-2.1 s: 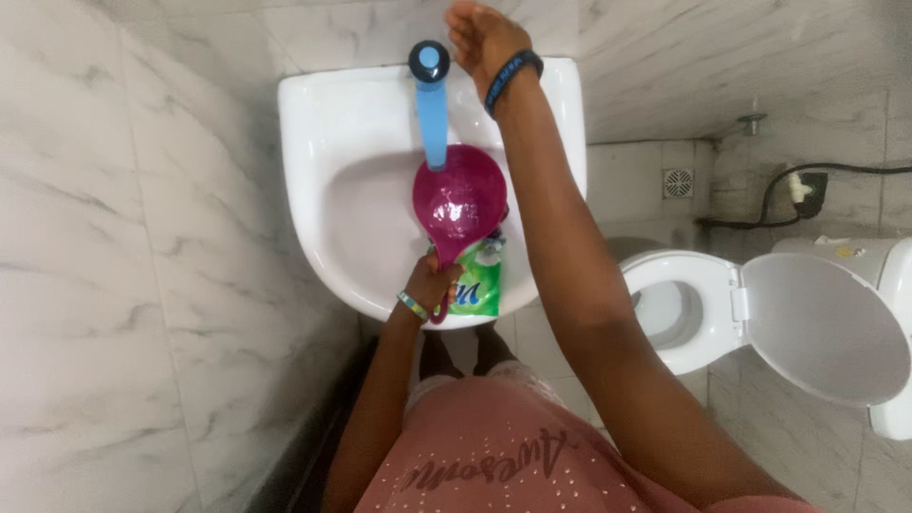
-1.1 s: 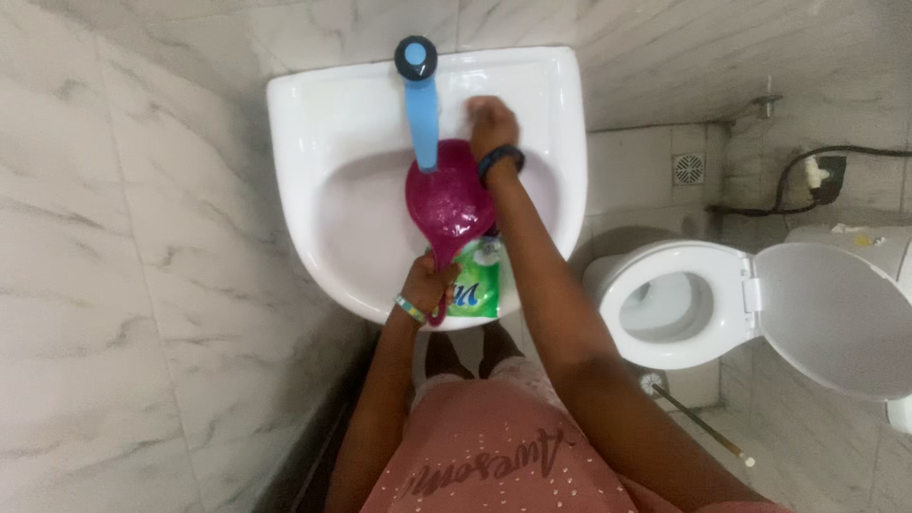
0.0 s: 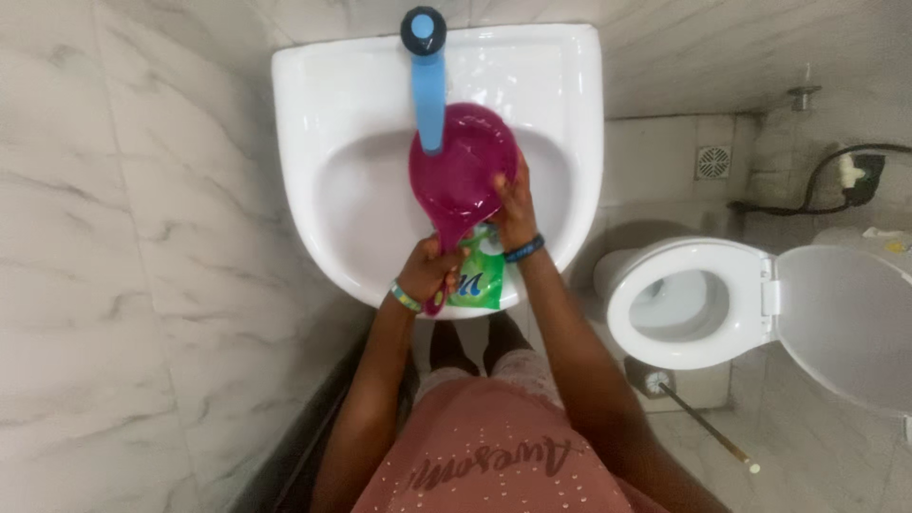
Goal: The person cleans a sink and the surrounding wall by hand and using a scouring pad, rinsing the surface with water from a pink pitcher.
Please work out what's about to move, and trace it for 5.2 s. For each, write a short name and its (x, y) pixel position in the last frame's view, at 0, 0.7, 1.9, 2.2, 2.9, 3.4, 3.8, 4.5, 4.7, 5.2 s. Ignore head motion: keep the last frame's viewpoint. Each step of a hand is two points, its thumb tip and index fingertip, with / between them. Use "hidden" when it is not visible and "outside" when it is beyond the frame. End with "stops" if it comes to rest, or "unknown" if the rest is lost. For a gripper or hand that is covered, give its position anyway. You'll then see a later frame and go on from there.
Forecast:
pink plastic pitcher with handle: (463, 165) (545, 104) (501, 39) (501, 38) (498, 55) (503, 45) (530, 63) (527, 125) stops
left hand: (462, 250)/(468, 249) (454, 81)/(411, 27) (395, 27)/(431, 42) (420, 68)/(415, 40) (346, 97)/(292, 98) (417, 73)/(384, 40) (435, 113)/(415, 56) (418, 172)/(391, 143) (473, 137)/(479, 138) (494, 107)/(500, 106)
right hand: (499, 174)/(503, 140) (581, 128)/(636, 83) (544, 29)/outside (546, 38)/outside (537, 63)/(580, 22) (534, 34)/outside (568, 64)/(614, 26) (557, 139)/(592, 101) (553, 127)/(597, 92) (559, 143)/(602, 107)

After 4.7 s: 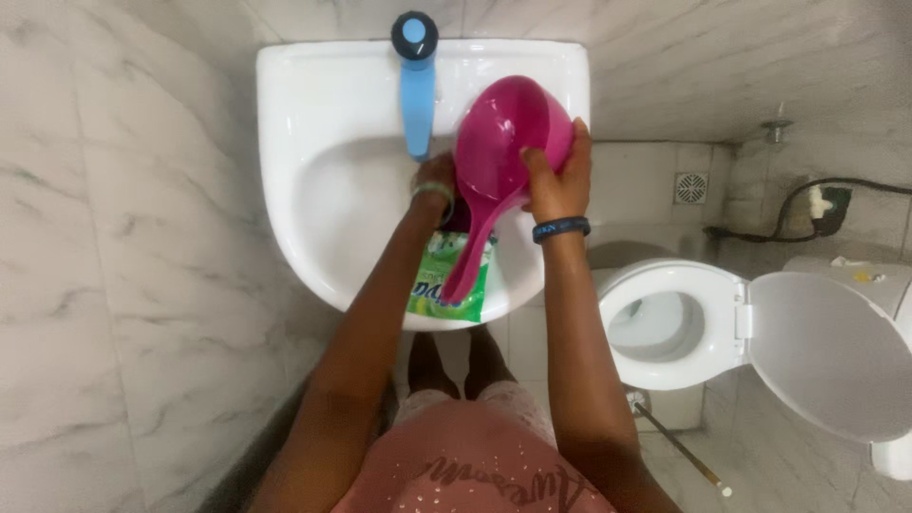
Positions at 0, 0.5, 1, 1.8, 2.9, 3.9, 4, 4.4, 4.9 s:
pink plastic pitcher with handle: (510, 143) (510, 144) (449, 192) (389, 195) (389, 193) (386, 200) stops
green detergent packet: (446, 279) (446, 279) (446, 279) (430, 279) (496, 46) (503, 49) stops
dark purple scouring pad: (459, 217) (459, 217) (459, 217) (459, 217) (459, 217) (440, 230) (451, 230) (483, 227) (499, 239)
left hand: (457, 154)/(463, 155) (478, 126)/(484, 125) (418, 214)/(420, 184) (359, 220)/(367, 194) (355, 215)/(363, 192) (353, 226)/(352, 195) (355, 226)/(354, 196) (354, 227)/(350, 198) (357, 224)/(356, 191)
right hand: (534, 148)/(578, 116) (540, 164)/(582, 131) (511, 192)/(502, 174) (458, 281)/(448, 275) (542, 27)/(543, 31) (432, 244)/(436, 238) (439, 231)/(438, 225) (467, 216)/(474, 190) (502, 203)/(492, 225)

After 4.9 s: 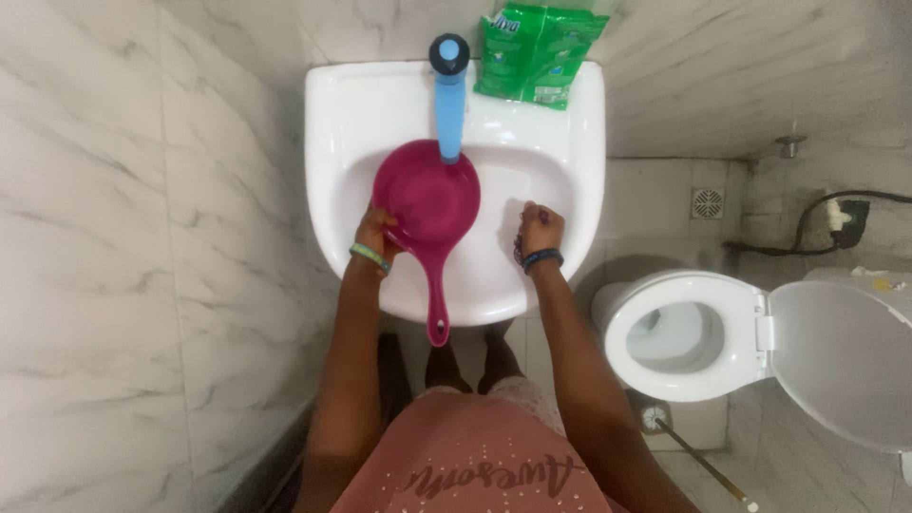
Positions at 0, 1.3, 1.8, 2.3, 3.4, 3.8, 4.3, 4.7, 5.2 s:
pink plastic pitcher with handle: (426, 200) (408, 216) (413, 226) (415, 224) (436, 251) (428, 241) (418, 219) (458, 232) (524, 245)
dark purple scouring pad: (530, 228) (432, 142) (397, 108) stops
left hand: (396, 217)/(395, 189) (378, 232)/(375, 196) (378, 239)/(376, 201) (383, 238)/(376, 196) (419, 248)/(405, 204) (399, 242)/(384, 207) (361, 221)/(381, 214) (435, 270)/(429, 244) (501, 273)/(472, 223)
right hand: (531, 201)/(521, 221) (437, 151)/(443, 137) (456, 140)/(443, 127) (467, 164)/(452, 164) (482, 228)/(473, 233) (477, 221)/(456, 225) (441, 239)/(460, 200) (475, 252)/(498, 194) (528, 274)/(561, 215)

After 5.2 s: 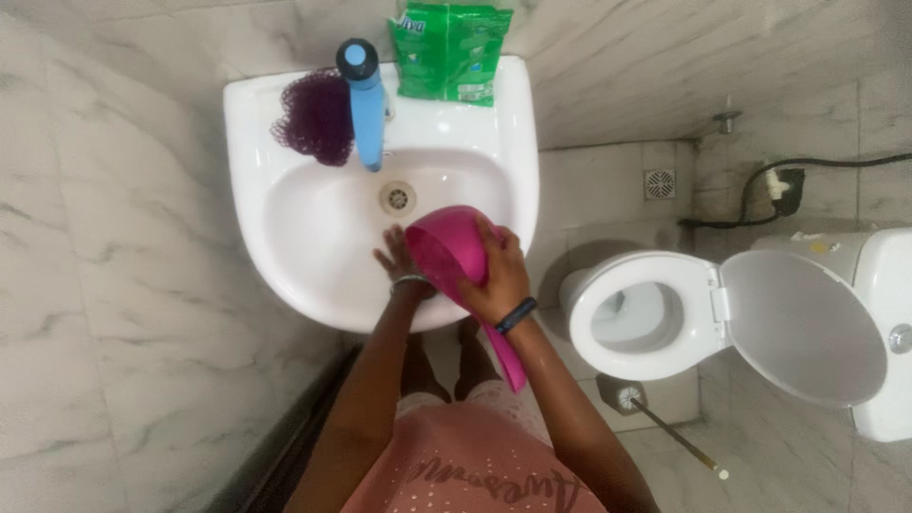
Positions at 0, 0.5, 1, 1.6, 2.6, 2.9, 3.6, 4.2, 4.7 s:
pink plastic pitcher with handle: (450, 251) (492, 235) (466, 239) (421, 253) (384, 266) (438, 250) (444, 223) (372, 234) (411, 248)
left hand: (447, 276)/(413, 229) (494, 281)/(483, 248) (376, 344)/(375, 286) (347, 260)/(322, 219) (370, 257)/(371, 253) (361, 256)/(351, 246) (433, 267)/(426, 251) (392, 262)/(367, 250) (390, 294)/(355, 255)
right hand: (457, 279)/(483, 217) (507, 243)/(540, 198) (491, 247)/(510, 196) (450, 265)/(467, 212) (406, 274)/(428, 223) (463, 253)/(487, 213) (475, 246)/(483, 217) (413, 230)/(409, 233) (432, 213)/(421, 215)

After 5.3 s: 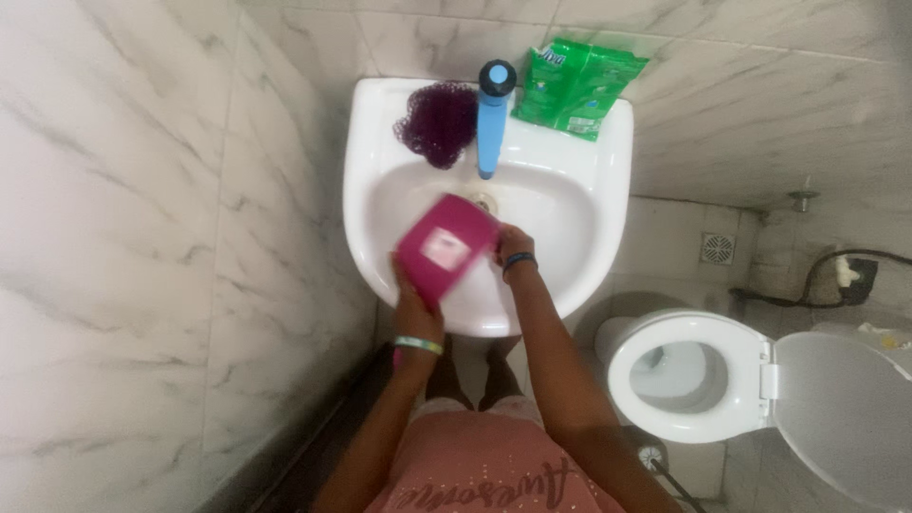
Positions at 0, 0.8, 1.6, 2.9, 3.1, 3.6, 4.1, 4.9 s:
pink plastic pitcher with handle: (445, 249) (363, 189) (405, 110) stops
dark purple scouring pad: (437, 124) (439, 105) (397, 120) (416, 120) stops
left hand: (426, 294)/(390, 255) (386, 234)/(354, 213) (413, 162)/(417, 152) (497, 168)/(505, 175) (491, 167)/(501, 173) (485, 159)/(501, 160) (484, 170)/(485, 171) (473, 173)/(480, 183)
right hand: (501, 224)/(494, 225) (433, 134)/(425, 100) (409, 123)/(390, 112) (485, 92)/(498, 63) (491, 92)/(496, 63) (494, 89)/(493, 61) (495, 179)/(489, 185) (482, 180)/(479, 181)

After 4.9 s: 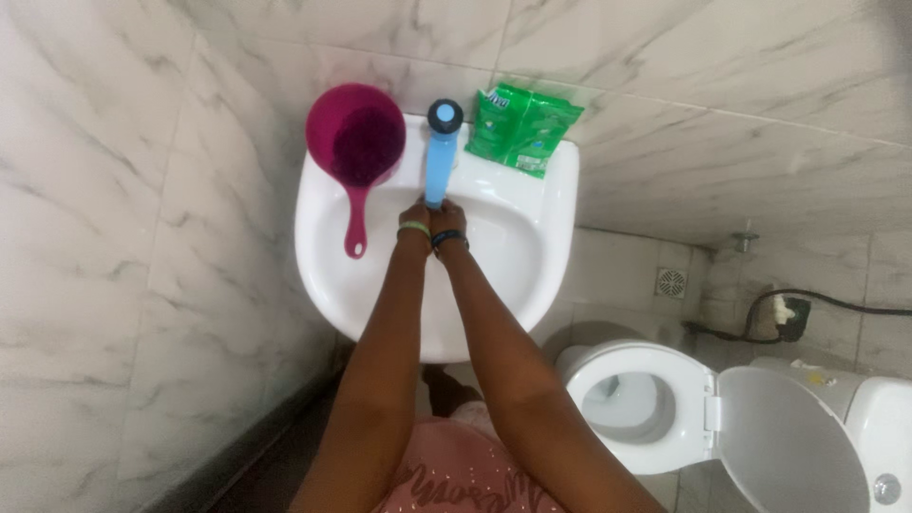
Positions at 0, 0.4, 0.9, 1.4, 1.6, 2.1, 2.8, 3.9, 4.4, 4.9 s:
left hand: (421, 197)/(430, 207) (438, 214)/(431, 197) (425, 193)/(434, 199) (441, 200)/(438, 195) (446, 206)/(438, 201) (443, 191)/(446, 203) (429, 195)/(439, 206) (443, 204)/(448, 209) (436, 209)/(436, 215) (428, 278)/(426, 275)
right hand: (429, 204)/(427, 204) (429, 204)/(427, 202) (432, 202)/(428, 202) (420, 201)/(421, 205) (427, 213)/(426, 217) (431, 206)/(433, 211) (446, 157)/(439, 149) (427, 117)/(441, 93) (457, 140)/(452, 122) (434, 262)/(438, 255)

